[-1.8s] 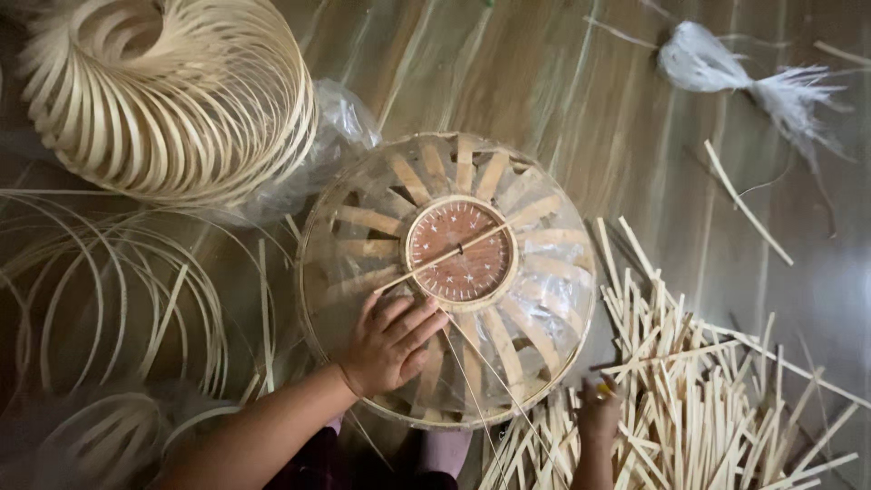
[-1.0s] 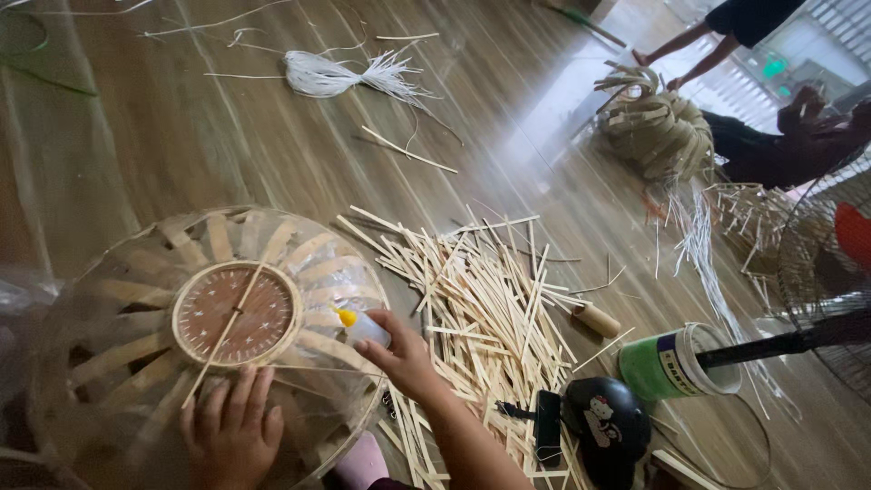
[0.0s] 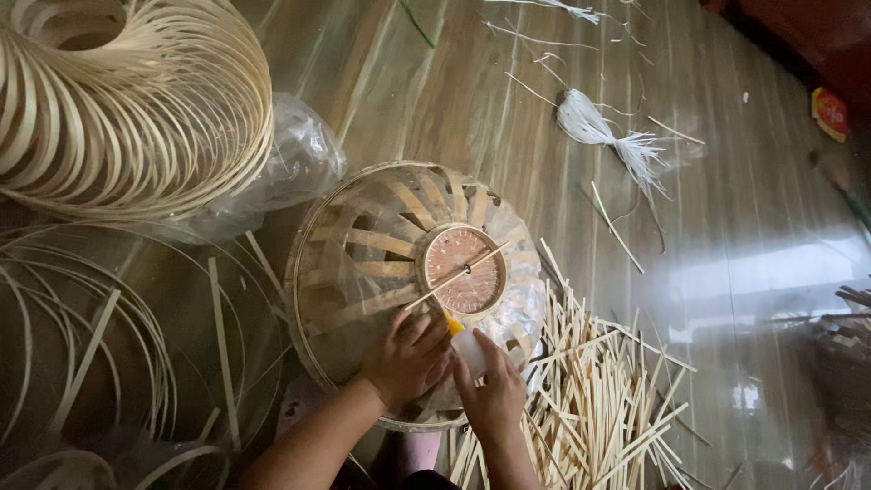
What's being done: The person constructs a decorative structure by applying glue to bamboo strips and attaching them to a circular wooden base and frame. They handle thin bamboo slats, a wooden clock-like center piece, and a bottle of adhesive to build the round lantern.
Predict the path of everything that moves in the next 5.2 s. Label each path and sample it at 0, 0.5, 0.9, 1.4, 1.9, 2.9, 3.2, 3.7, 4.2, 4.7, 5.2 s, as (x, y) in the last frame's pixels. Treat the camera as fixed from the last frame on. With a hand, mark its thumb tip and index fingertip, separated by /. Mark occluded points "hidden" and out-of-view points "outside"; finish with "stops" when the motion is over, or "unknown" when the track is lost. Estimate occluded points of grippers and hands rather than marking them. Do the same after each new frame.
white glue bottle with yellow nozzle: (467, 347) (464, 349) (463, 350) (474, 352) (473, 348) (459, 235) stops
left hand: (448, 359)/(448, 335) (446, 359)/(446, 335) (445, 361)/(446, 335) (445, 361)/(452, 329) (444, 359)/(452, 329) (441, 361)/(455, 327) (442, 355)/(454, 323) stops
right hand: (456, 355)/(477, 331) (452, 353)/(476, 333) (451, 355)/(475, 332) (464, 356)/(484, 339) (462, 350)/(482, 334) (455, 258)/(482, 237) (468, 372)/(479, 359) (461, 381)/(469, 369) (484, 361)/(486, 356) stops

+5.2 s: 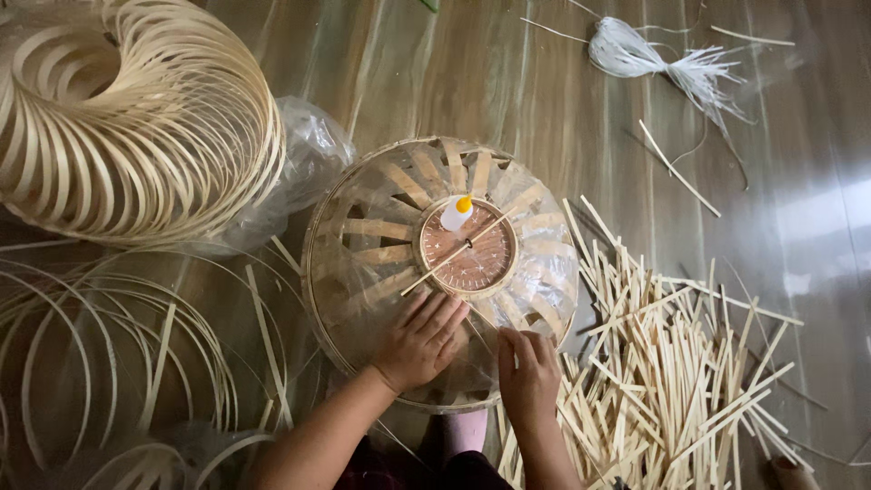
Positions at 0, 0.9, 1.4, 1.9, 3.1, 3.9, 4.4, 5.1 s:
black binder clip: hidden hidden hidden hidden hidden (533, 357) (501, 336) (503, 336)
thin bamboo strip: (483, 347) (509, 387) (514, 396) (494, 391) (504, 367) (503, 384) (492, 366) (489, 354)
thin bamboo strip: hidden (524, 345) (517, 344) (524, 369) (535, 344) hidden hidden hidden
right hand: (504, 339)/(506, 332) (623, 457)/(623, 456) (505, 403)/(513, 396) (470, 456)/(467, 445) (479, 455)/(487, 447) (516, 343)/(516, 334) (493, 323)/(498, 315) (497, 322)/(501, 316)

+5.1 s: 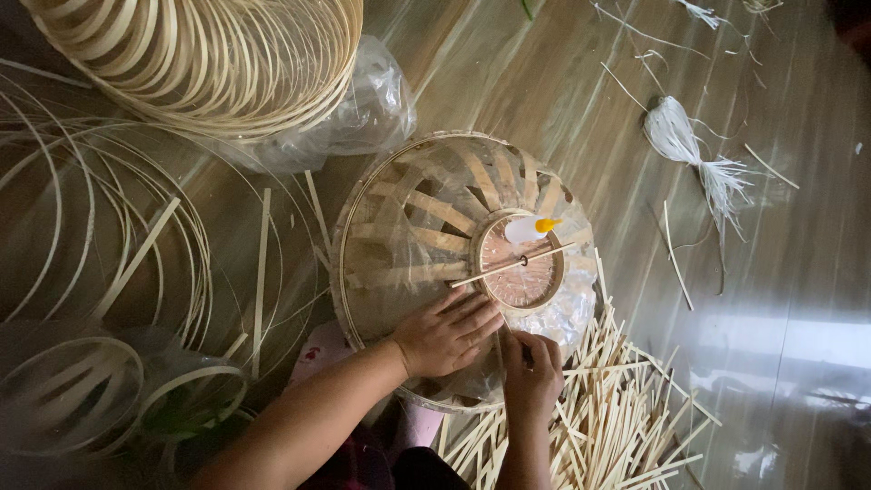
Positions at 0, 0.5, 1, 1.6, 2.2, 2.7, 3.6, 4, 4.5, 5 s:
round plastic-covered bamboo lantern frame: (464, 269) (464, 269) (464, 269) (464, 269) (464, 269) (464, 269) (493, 248) (492, 252) (493, 251) (501, 242)
black binder clip: (527, 357) (515, 281) (500, 285) (508, 275) stops
thin bamboo strip: (501, 367) (503, 375) (501, 375) (497, 378) (501, 393) (504, 404) (519, 348) (518, 349) (520, 347) (527, 341)
left hand: (479, 348)/(500, 315) (481, 350)/(499, 320) (479, 348)/(500, 318) (481, 348)/(502, 321) (497, 342)/(506, 320) (508, 335)/(519, 319) (380, 316)/(372, 301) (381, 318)/(372, 301) (384, 319)/(372, 303) (392, 344)/(376, 319)
right hand: (512, 340)/(518, 336) (518, 292)/(528, 271) (508, 291)/(517, 282) (518, 310)/(534, 290) (555, 363)/(559, 360) outside/(480, 471) (406, 368)/(402, 349) (406, 359)/(399, 353) (408, 349)/(402, 348) (529, 397)/(563, 381)

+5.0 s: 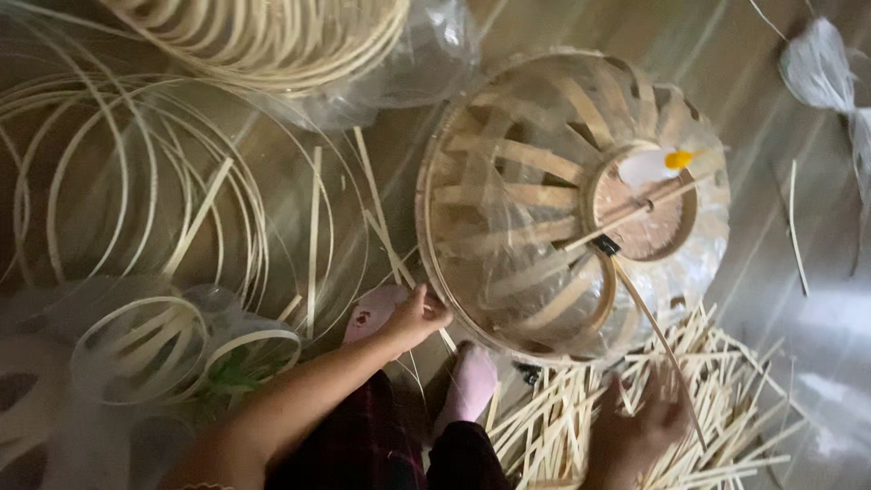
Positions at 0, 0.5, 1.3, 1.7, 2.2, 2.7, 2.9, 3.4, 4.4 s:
round plastic-covered bamboo lantern frame: (572, 207) (556, 200) (527, 203) (516, 204) (538, 195) (561, 211) (554, 205) (552, 209) (558, 204)
wooden-handled knife: hidden hidden hidden hidden hidden hidden hidden (501, 405) (510, 361)
thin bamboo strip: (599, 316) (571, 312) (537, 309) (507, 309) (525, 297) (564, 304) (567, 304) (588, 309) (597, 315)
thin bamboo strip: (663, 343) (602, 350) (645, 336) stops
left hand: (451, 315)/(433, 288) (455, 314)/(446, 293) (435, 311)/(431, 300) (427, 312)/(429, 301) (442, 309)/(437, 283) (446, 305)/(440, 297) (444, 307)/(441, 295) (457, 310)/(450, 303) (460, 316)/(454, 308)
right hand: (606, 376)/(648, 362) (571, 471)/(585, 447) (482, 427)/(488, 407) (532, 461)/(536, 464) outside (527, 484)/(542, 474) outside (513, 444)/(512, 410) (526, 386)/(517, 361)

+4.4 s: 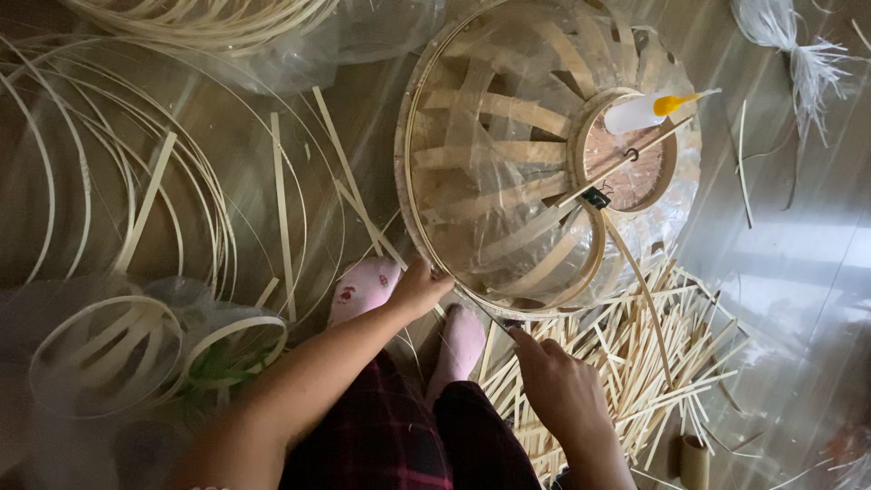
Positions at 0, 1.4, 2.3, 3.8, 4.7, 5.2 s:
wooden-handled knife: (508, 327) (538, 406) (528, 322) (591, 423) (509, 369) (492, 367)
thin bamboo strip: (588, 272) (573, 274) (573, 274) (578, 280) (614, 298) (630, 302)
thin bamboo strip: (642, 286) (642, 286) (599, 285) (609, 294) (634, 310) (641, 309)
left hand: (452, 281)/(445, 272) (540, 469)/(597, 407) (555, 315)/(557, 302) (440, 310)/(474, 280) (427, 291)/(459, 261) (424, 285)/(451, 255)
right hand: (524, 351)/(514, 325) (542, 449)/(542, 407) (509, 314)/(518, 316) (574, 398)/(571, 393) (484, 374)/(486, 382) (502, 348)/(516, 340)

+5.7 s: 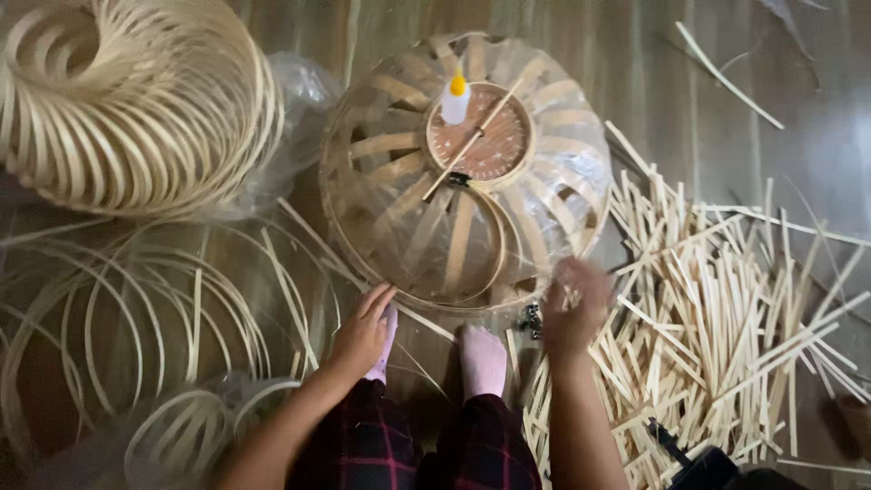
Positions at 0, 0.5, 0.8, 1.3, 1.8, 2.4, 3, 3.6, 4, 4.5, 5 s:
round plastic-covered bamboo lantern frame: (465, 171) (465, 171) (465, 171) (465, 171) (452, 185) (438, 216) (447, 193) stops
thin bamboo strip: (499, 253) (494, 245) (491, 244) (485, 247) (395, 242) stops
thin bamboo strip: (519, 252) (515, 245) (508, 244) (503, 250) (416, 248) stops
pair of thin bamboo strips: hidden hidden hidden hidden hidden hidden hidden (632, 339) (495, 311) (471, 304) (482, 320)
left hand: (385, 320)/(392, 285) (377, 323)/(396, 291) (388, 323)/(393, 288) (375, 325)/(392, 289) (380, 325)/(389, 289) (316, 289)/(300, 240) (306, 306)/(291, 298) (307, 276)/(300, 252) (488, 307)/(487, 299) (456, 284)/(460, 272) (440, 284)/(448, 283)
right hand: (552, 273)/(554, 266) (428, 323)/(421, 309) (425, 317)/(412, 307) (425, 329)/(412, 308) (553, 244)/(567, 221) (469, 366)/(475, 313) (550, 334)/(569, 338) (640, 318)/(637, 317) (500, 330)/(500, 316) (491, 322)/(486, 310) (500, 340)/(489, 337)

